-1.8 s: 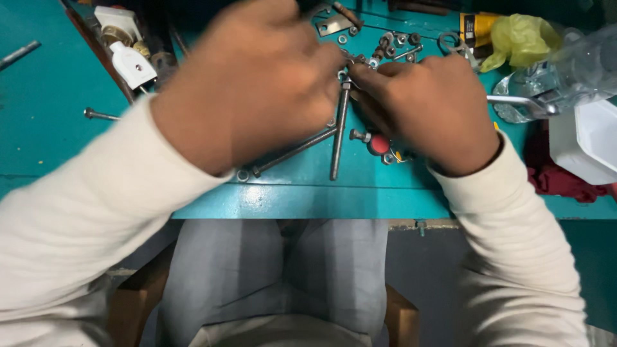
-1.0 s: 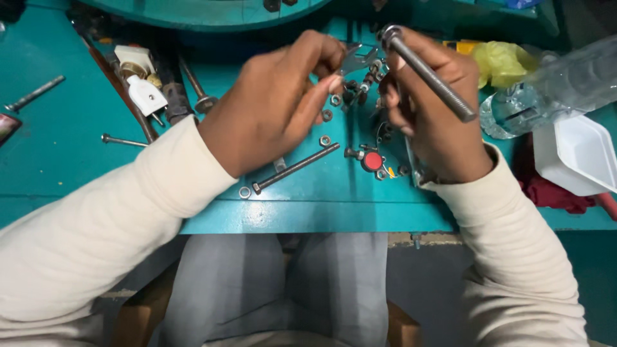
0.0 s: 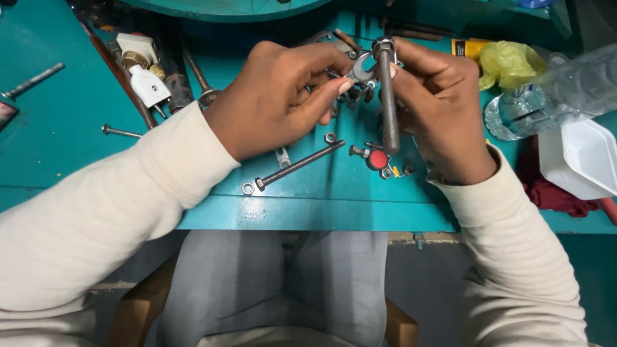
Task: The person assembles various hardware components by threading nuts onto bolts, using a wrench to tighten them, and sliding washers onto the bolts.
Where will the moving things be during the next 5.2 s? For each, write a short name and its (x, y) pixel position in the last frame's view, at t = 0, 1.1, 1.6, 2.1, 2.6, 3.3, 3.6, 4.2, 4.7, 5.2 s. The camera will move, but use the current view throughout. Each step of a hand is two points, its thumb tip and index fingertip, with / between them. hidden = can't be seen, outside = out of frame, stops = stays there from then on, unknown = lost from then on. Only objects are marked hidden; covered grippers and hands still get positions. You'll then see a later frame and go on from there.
long hex bolt with nut: (388, 96) (327, 144) (325, 143) (331, 133) (363, 110) (362, 103) (357, 105) (350, 113) (364, 104) (362, 106)
open-end wrench: (347, 81) (331, 88) (324, 115) (322, 105) (341, 96) (318, 100) (315, 100) (342, 101) (313, 113) (311, 116)
long offset ring wrench: (393, 63) (374, 77) (388, 95) (384, 76) (413, 63) (418, 77) (412, 81) (391, 92) (396, 95) (396, 99)
left hand: (348, 86)/(355, 74) (337, 94)/(336, 84) (341, 138)/(313, 128) (354, 126)/(331, 131) (357, 106)/(357, 102) (353, 109)/(362, 92) (352, 108)/(356, 95) (348, 106)/(357, 90) (350, 124)/(369, 88) (346, 124)/(364, 85)
right hand: (388, 66)/(372, 44) (374, 78)/(361, 56) (361, 98)/(356, 76) (371, 92)/(367, 89) (393, 80)/(399, 60) (381, 105)/(388, 77) (377, 102)/(378, 82) (371, 114)/(371, 86) (364, 110)/(380, 91) (375, 112)/(374, 95)

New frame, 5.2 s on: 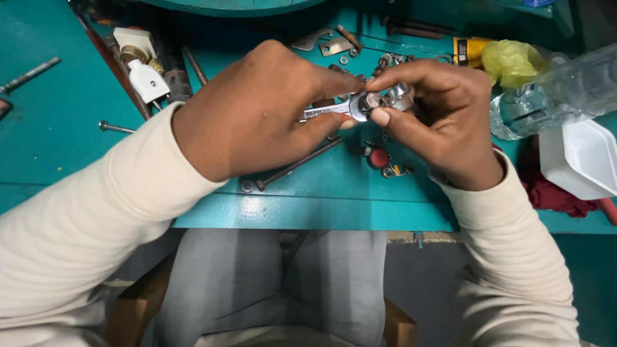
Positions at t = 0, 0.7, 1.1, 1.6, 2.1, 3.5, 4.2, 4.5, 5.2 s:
long hex bolt with nut: (366, 104) (364, 108) (363, 105) (357, 100) (346, 100) (365, 99) (367, 103) (369, 108) (369, 110)
open-end wrench: (313, 114) (308, 110) (304, 107) (303, 104) (298, 91) (305, 108) (305, 112) (308, 116) (307, 117)
long offset ring wrench: (400, 97) (398, 101) (395, 99) (390, 97) (382, 88) (491, 114) (489, 117) (493, 124) (474, 106)
left hand: (349, 122)/(369, 82) (340, 123)/(359, 90) (334, 118)/(353, 81) (333, 113)/(355, 80) (328, 98)/(342, 64) (344, 116)/(358, 84) (344, 118)/(356, 88) (343, 125)/(358, 91) (344, 126)/(358, 99)
right hand: (378, 110)/(377, 92) (378, 116)/(374, 94) (374, 113)/(372, 94) (367, 115)/(376, 58) (384, 89)/(393, 77) (377, 88)/(390, 100) (379, 97)/(391, 103) (382, 103)/(396, 112) (393, 104)/(393, 110)

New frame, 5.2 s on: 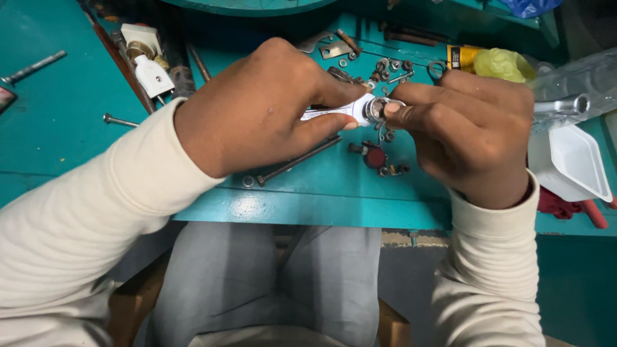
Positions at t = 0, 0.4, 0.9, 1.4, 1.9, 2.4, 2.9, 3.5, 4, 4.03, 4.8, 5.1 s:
long hex bolt with nut: (376, 110) (380, 119) (377, 116) (366, 43) (409, 41) (401, 38) (386, 42) (331, 64) (326, 69) (326, 70) (304, 24) (327, 18)
open-end wrench: (314, 115) (320, 122) (322, 119) (349, 92) (370, 100) (368, 92) (382, 108) (375, 101) (379, 99) (380, 100) (323, 93) (324, 103)
long offset ring wrench: (479, 108) (491, 109) (484, 112) (488, 111) (501, 120) (486, 115) (407, 126) (417, 127) (416, 125) (417, 126) (396, 77) (394, 112)
left hand: (351, 125)/(365, 98) (354, 132)/(372, 101) (353, 128)/(372, 97) (353, 103)/(336, 82) (365, 112)/(358, 87) (355, 99)/(344, 86) (378, 128)/(368, 130) (366, 118)/(384, 117) (370, 117)/(394, 106) (371, 119)/(393, 106) (322, 23)/(386, 5) (325, 23)/(384, 81)
right hand: (399, 105)/(400, 110) (398, 106)/(401, 114) (394, 108)/(400, 95) (390, 107)/(433, 107) (413, 94)/(457, 120) (394, 104)/(444, 117) (394, 144)/(390, 135) (398, 127)/(398, 123) (403, 124)/(395, 128) (405, 125)/(395, 130) (373, 82)/(377, 60) (372, 112)/(384, 100)

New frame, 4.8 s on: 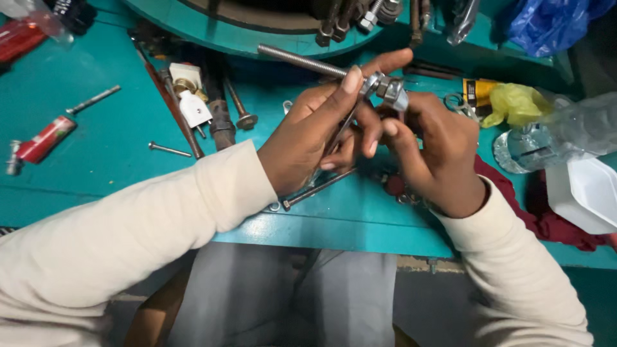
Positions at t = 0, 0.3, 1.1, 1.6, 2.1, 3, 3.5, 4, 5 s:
long hex bolt with nut: (328, 69) (348, 66) (339, 102) (342, 118) (338, 123) (349, 130) (413, 110) (419, 91) (369, 63)
open-end wrench: (343, 128) (344, 137) (371, 145) (381, 164) (381, 174) (336, 165) (328, 142) (327, 146) (335, 139)
long offset ring wrench: (409, 114) (407, 144) (463, 188) (459, 189) (425, 192) (468, 163) (531, 122) (500, 98) (463, 129)
left hand: (345, 72)/(400, 54) (347, 71)/(398, 118) (380, 120)/(421, 117) (387, 143)/(404, 131) (385, 156)/(392, 146) (374, 125)/(404, 128) (362, 100)/(400, 139) (365, 111)/(408, 110) (357, 91)/(382, 81)
right hand: (388, 117)/(391, 99) (387, 144)/(398, 133) (408, 142)/(441, 118) (400, 143)/(423, 124) (394, 150)/(427, 140) (413, 138)/(442, 115) (467, 113)/(479, 85) (518, 119)/(476, 87) (408, 132)/(416, 107)

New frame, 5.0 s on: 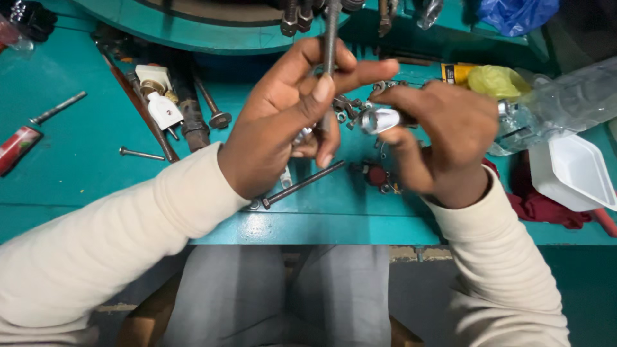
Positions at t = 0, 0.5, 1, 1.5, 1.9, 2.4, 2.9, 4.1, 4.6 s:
long hex bolt with nut: (330, 53) (309, 72) (318, 71) (362, 92) (360, 107) (349, 117) (346, 120) (328, 128) (326, 129)
open-end wrench: (303, 134) (306, 127) (308, 121) (316, 130) (317, 127) (318, 125) (308, 117) (318, 86) (306, 97)
left hand: (319, 83)/(347, 71) (334, 99)/(337, 99) (336, 120)/(337, 100) (358, 127)/(367, 109) (354, 129)/(376, 91) (343, 131)/(366, 104) (329, 138)/(356, 98) (318, 97)/(336, 85) (330, 103)/(344, 79)
right hand: (378, 122)/(386, 96) (356, 132)/(377, 114) (343, 134)/(366, 104) (359, 114)/(392, 48) (369, 114)/(380, 79) (365, 121)/(381, 105) (361, 123)/(377, 106) (353, 125)/(369, 111) (351, 127)/(366, 107)

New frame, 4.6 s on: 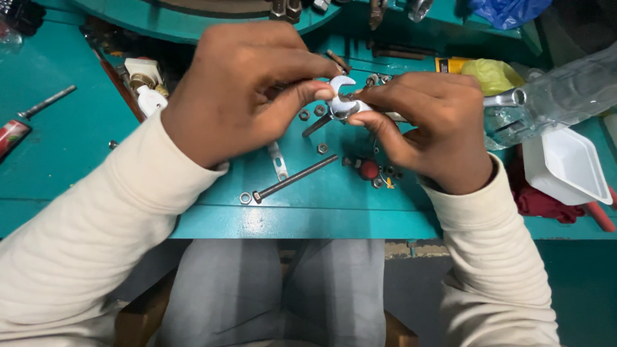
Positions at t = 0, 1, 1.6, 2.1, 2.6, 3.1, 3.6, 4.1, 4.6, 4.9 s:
long hex bolt with nut: (322, 120) (325, 114) (324, 116) (324, 114) (339, 100) (337, 97) (335, 95) (333, 90) (332, 88) (334, 94)
open-end wrench: (301, 87) (272, 92) (271, 98) (321, 108) (327, 103) (326, 101) (324, 99) (320, 91) (325, 90) (326, 99)
left hand: (325, 93)/(339, 67) (310, 109)/(322, 86) (306, 115)/(318, 90) (302, 108)/(321, 87) (289, 103)/(312, 88) (293, 102)/(310, 88) (287, 106)/(308, 89) (292, 98)/(307, 81) (294, 102)/(315, 78) (295, 95)/(317, 66)
right hand: (347, 118)/(363, 97) (345, 115)/(362, 97) (341, 117)/(363, 99) (342, 114)/(360, 96) (347, 109)/(364, 93) (344, 106)/(360, 91) (344, 105)/(358, 92) (339, 103)/(355, 86) (337, 102)/(354, 84) (338, 107)/(357, 89)

